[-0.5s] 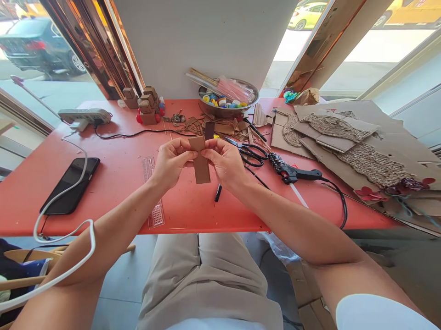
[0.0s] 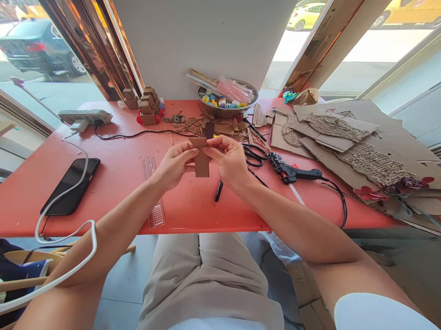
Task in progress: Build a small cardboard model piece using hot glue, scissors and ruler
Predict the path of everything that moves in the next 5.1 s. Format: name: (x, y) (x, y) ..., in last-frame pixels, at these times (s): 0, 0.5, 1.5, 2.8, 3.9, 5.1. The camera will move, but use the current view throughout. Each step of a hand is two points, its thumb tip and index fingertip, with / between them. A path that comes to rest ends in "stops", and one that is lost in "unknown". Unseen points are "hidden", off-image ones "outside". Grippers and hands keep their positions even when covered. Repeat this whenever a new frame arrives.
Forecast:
brown cardboard strip: (201, 158) (204, 161) (196, 159) (195, 159) (195, 146) (188, 145)
left hand: (208, 153)/(197, 153) (198, 138)/(209, 160) (201, 145)/(202, 159) (209, 145)/(201, 155) (201, 147)/(195, 140) (186, 127)/(198, 136)
right hand: (197, 146)/(206, 148) (204, 151)/(201, 153) (198, 149)/(200, 151) (197, 157)/(190, 149) (191, 152)/(200, 159) (184, 153)/(189, 152)

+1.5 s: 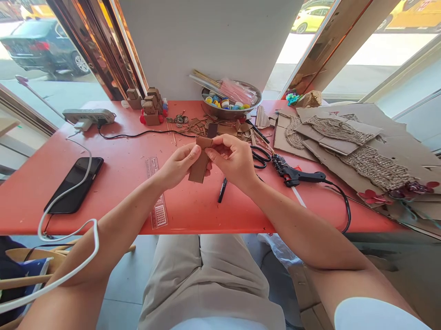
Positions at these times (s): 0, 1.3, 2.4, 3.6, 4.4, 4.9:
brown cardboard strip: (200, 159) (199, 160) (199, 146) (191, 146) (192, 149) (194, 146)
left hand: (206, 146)/(205, 160) (214, 146)/(205, 156) (205, 148)/(199, 141) (191, 127)/(202, 137) (185, 123)/(197, 134) (190, 129)/(201, 136)
right hand: (201, 150)/(203, 152) (200, 157)/(193, 149) (195, 152)/(204, 160) (188, 154)/(192, 153) (195, 163)/(192, 153) (182, 164)/(197, 155)

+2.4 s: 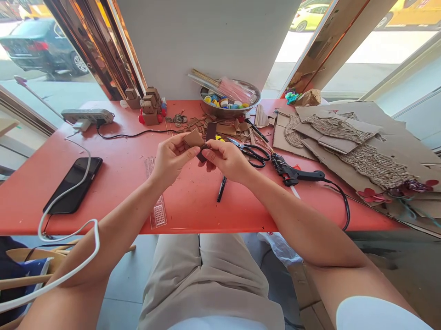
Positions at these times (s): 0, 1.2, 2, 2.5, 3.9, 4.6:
left hand: (203, 147)/(197, 140) (189, 127)/(200, 136) (183, 123)/(195, 133) (188, 129)/(199, 135) (211, 152)/(209, 144) (208, 154)/(209, 142)
right hand: (193, 152)/(203, 159) (186, 154)/(191, 152) (194, 162)/(190, 153) (180, 164)/(195, 155) (192, 151)/(201, 149) (192, 150)/(202, 150)

